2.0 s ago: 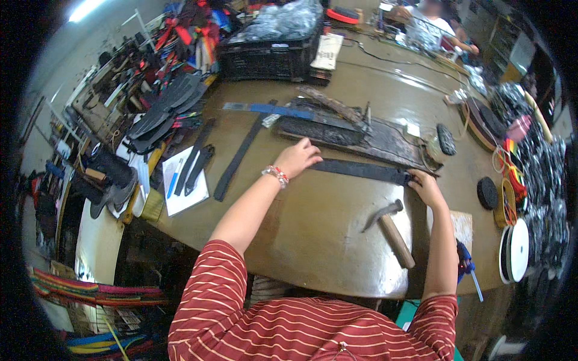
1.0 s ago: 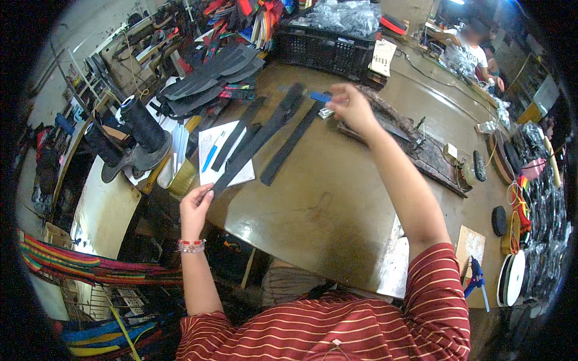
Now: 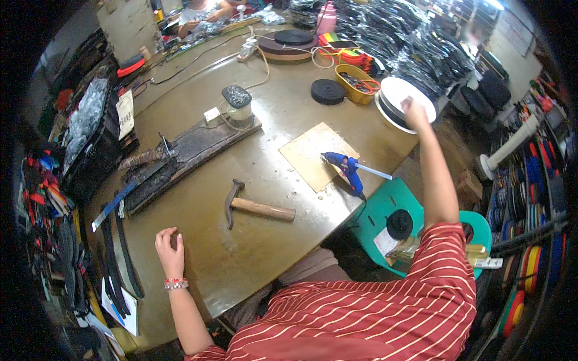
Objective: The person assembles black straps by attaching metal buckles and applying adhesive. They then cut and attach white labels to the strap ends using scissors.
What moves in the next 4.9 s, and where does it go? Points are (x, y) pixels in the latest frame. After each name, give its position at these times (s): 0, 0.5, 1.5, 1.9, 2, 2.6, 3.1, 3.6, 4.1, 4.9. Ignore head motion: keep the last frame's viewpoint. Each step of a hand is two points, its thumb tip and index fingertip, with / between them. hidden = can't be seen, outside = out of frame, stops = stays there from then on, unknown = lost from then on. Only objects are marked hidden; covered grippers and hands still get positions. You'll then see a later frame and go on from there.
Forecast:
hammer with wooden handle: (255, 208) (249, 205) (196, 118) (187, 126) stops
white spool of black tape: (406, 102) (406, 102) (406, 102) (406, 102) (406, 102) (408, 100) (383, 40) (221, 231) (228, 225) (254, 193)
left hand: (175, 236)/(172, 230) (187, 231)/(187, 227) (177, 256)/(173, 248) (170, 258)/(168, 254) (167, 260)/(166, 255) (163, 259)/(163, 255) (180, 238)/(183, 234) (227, 259)/(208, 245) (209, 260)/(206, 250) (231, 260)/(221, 244)
right hand: (394, 106)/(396, 105) (271, 217)/(270, 196) (202, 126)/(199, 118) (188, 93)/(189, 90) (238, 44)/(241, 43) (418, 106)/(416, 104) (441, 51)/(434, 38) (257, 256)/(247, 249) (237, 192)/(245, 177) (273, 209)/(263, 200)

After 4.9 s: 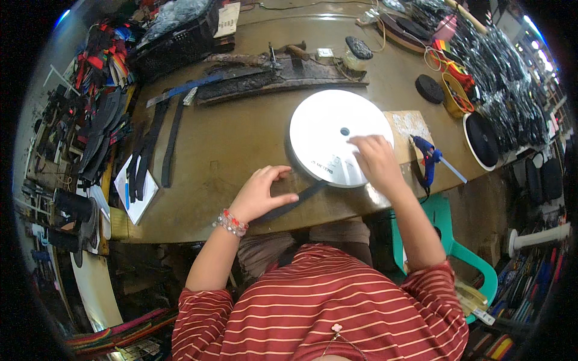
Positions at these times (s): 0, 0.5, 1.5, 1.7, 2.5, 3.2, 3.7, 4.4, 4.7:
white spool of black tape: (343, 135) (339, 134) (340, 124) stops
bunch of white handwritten label strips: (190, 96) (190, 96) (190, 96) (190, 96) (189, 117) (268, 114) (262, 118) (254, 111) (258, 111)
left hand: (288, 186)/(284, 168) (254, 218)/(252, 212) (200, 218)/(193, 219) (194, 199)/(186, 197) (193, 136)/(187, 130) (263, 126)/(274, 122) (260, 135)/(271, 129) (250, 128)/(266, 123) (254, 127)/(271, 122)
right hand: (355, 157)/(350, 144) (342, 129)/(339, 122) (477, 92)/(479, 91) (488, 77)/(489, 79) (353, 120)/(360, 115) (282, 121)/(281, 115) (280, 137)/(276, 126) (282, 162)/(280, 152) (270, 150)/(269, 136)

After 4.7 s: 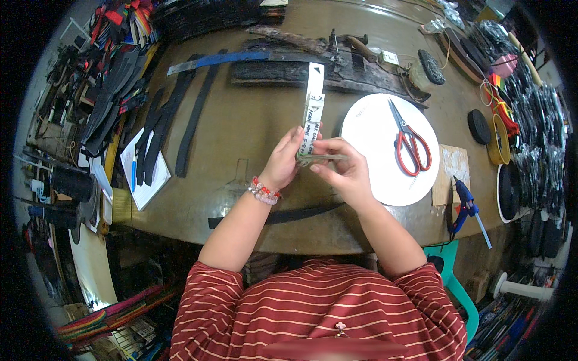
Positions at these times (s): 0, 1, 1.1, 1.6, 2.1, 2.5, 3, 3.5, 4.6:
bunch of white handwritten label strips: (312, 117) (328, 123) (329, 124) (319, 114) (325, 119) (329, 121) (332, 122) (321, 117) (243, 92)
left hand: (299, 130)/(319, 127) (311, 134)/(325, 138) (311, 136)/(323, 139) (296, 131)/(312, 124) (308, 138)/(323, 131) (309, 139)/(324, 133) (308, 139)/(322, 133) (297, 140)/(317, 130) (244, 112)/(260, 99)
right hand: (316, 165)/(318, 148) (337, 146)/(341, 139) (354, 132)/(359, 128) (341, 144)/(331, 137) (326, 150)/(329, 121) (333, 147)/(338, 124) (392, 144)/(396, 143) (349, 148)/(339, 138) (332, 142)/(333, 125)

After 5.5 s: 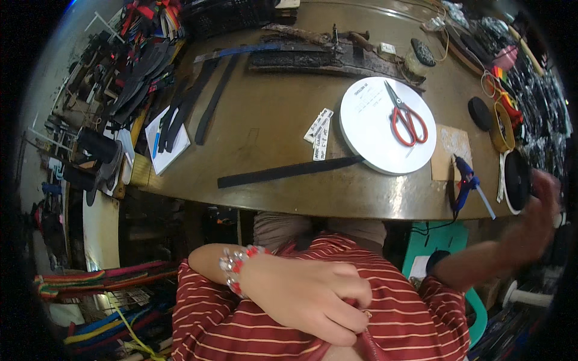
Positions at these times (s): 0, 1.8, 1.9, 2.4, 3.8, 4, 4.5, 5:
red-handled scissors: (403, 115) (403, 115) (403, 115) (403, 115) (299, 236) (291, 232) (301, 244) (273, 200)
white label strip marked BACK: (317, 125) (227, 185) (227, 183) (239, 195) (238, 210) (242, 216) (243, 215) (246, 222)
left hand: (330, 339)/(343, 334) (214, 189)/(212, 183) (212, 188)/(210, 183) (232, 189)/(233, 183) (251, 200)/(250, 197) (253, 206)/(253, 203) (256, 206)/(257, 204) (260, 218)/(260, 211)
right hand: (521, 189)/(532, 173) (243, 173)/(237, 164) (245, 177)/(248, 169) (251, 194)/(255, 188) (289, 251)/(304, 242) (278, 247)/(295, 243) (295, 260)/(307, 255) (275, 221)/(286, 209)

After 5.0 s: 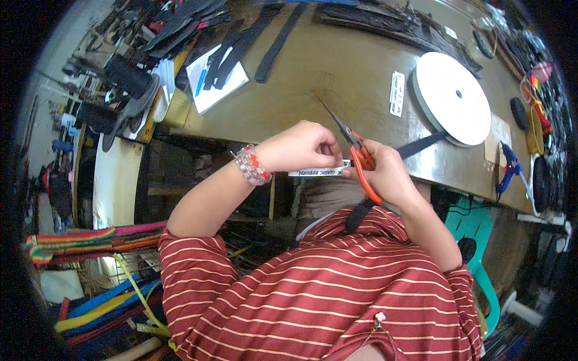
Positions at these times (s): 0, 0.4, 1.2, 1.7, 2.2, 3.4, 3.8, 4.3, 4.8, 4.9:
red-handled scissors: (354, 147) (372, 138) (381, 191) (370, 176) (444, 169) (479, 110) (479, 110) (479, 110) (475, 110) (469, 113)
white label strip marked BACK: (320, 170) (330, 159) (321, 129) (327, 139) (307, 111) (397, 143) (391, 143) (411, 82) (409, 73) (410, 70)
left hand: (339, 165)/(334, 159) (306, 156)/(309, 154) (343, 121)/(340, 123) (350, 134)/(346, 134) (333, 106)/(329, 106) (372, 133)/(371, 129) (367, 129)/(366, 125) (417, 116)/(417, 98) (411, 106)/(414, 90) (412, 105)/(414, 86)
right hand: (349, 172)/(361, 161) (357, 164)/(370, 155) (366, 201)/(368, 194) (361, 183)/(359, 198) (434, 158)/(441, 155) (414, 160)/(413, 152) (408, 160)/(409, 154) (418, 112)/(417, 114) (467, 119)/(472, 118) (475, 131)/(480, 132)

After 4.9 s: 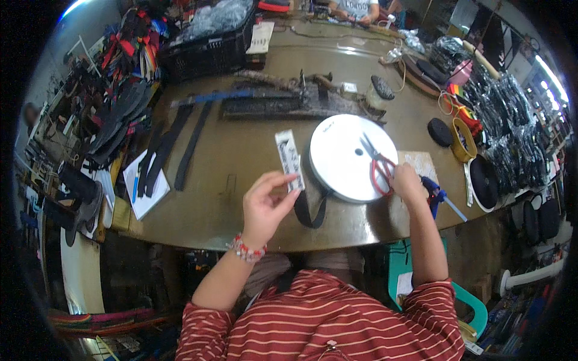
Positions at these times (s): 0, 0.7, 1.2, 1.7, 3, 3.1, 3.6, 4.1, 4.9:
red-handled scissors: (377, 163) (390, 176) (362, 212) (354, 213) (268, 208) (269, 209) (360, 190) (358, 212) (369, 199)
white label strip marked BACK: (290, 161) (310, 163) (322, 173) (314, 177) (251, 162) stops
short piece of black tape: hidden hidden hidden hidden (240, 181) (238, 181) (313, 189) (328, 202) (330, 210)
left hand: (296, 193)/(295, 176) (308, 200)/(312, 177) (316, 208)/(324, 185) (309, 213)/(314, 189) (238, 182)/(233, 180) (237, 183)/(234, 181) (308, 201)/(304, 198) (323, 196)/(322, 190) (323, 207)/(321, 200)
right hand: (389, 177)/(396, 175) (393, 195)/(394, 175) (363, 237)/(386, 217) (355, 235)/(381, 215) (275, 215)/(281, 202) (279, 213)/(284, 200) (333, 200)/(339, 193) (332, 219)/(337, 209) (336, 213)/(339, 203)

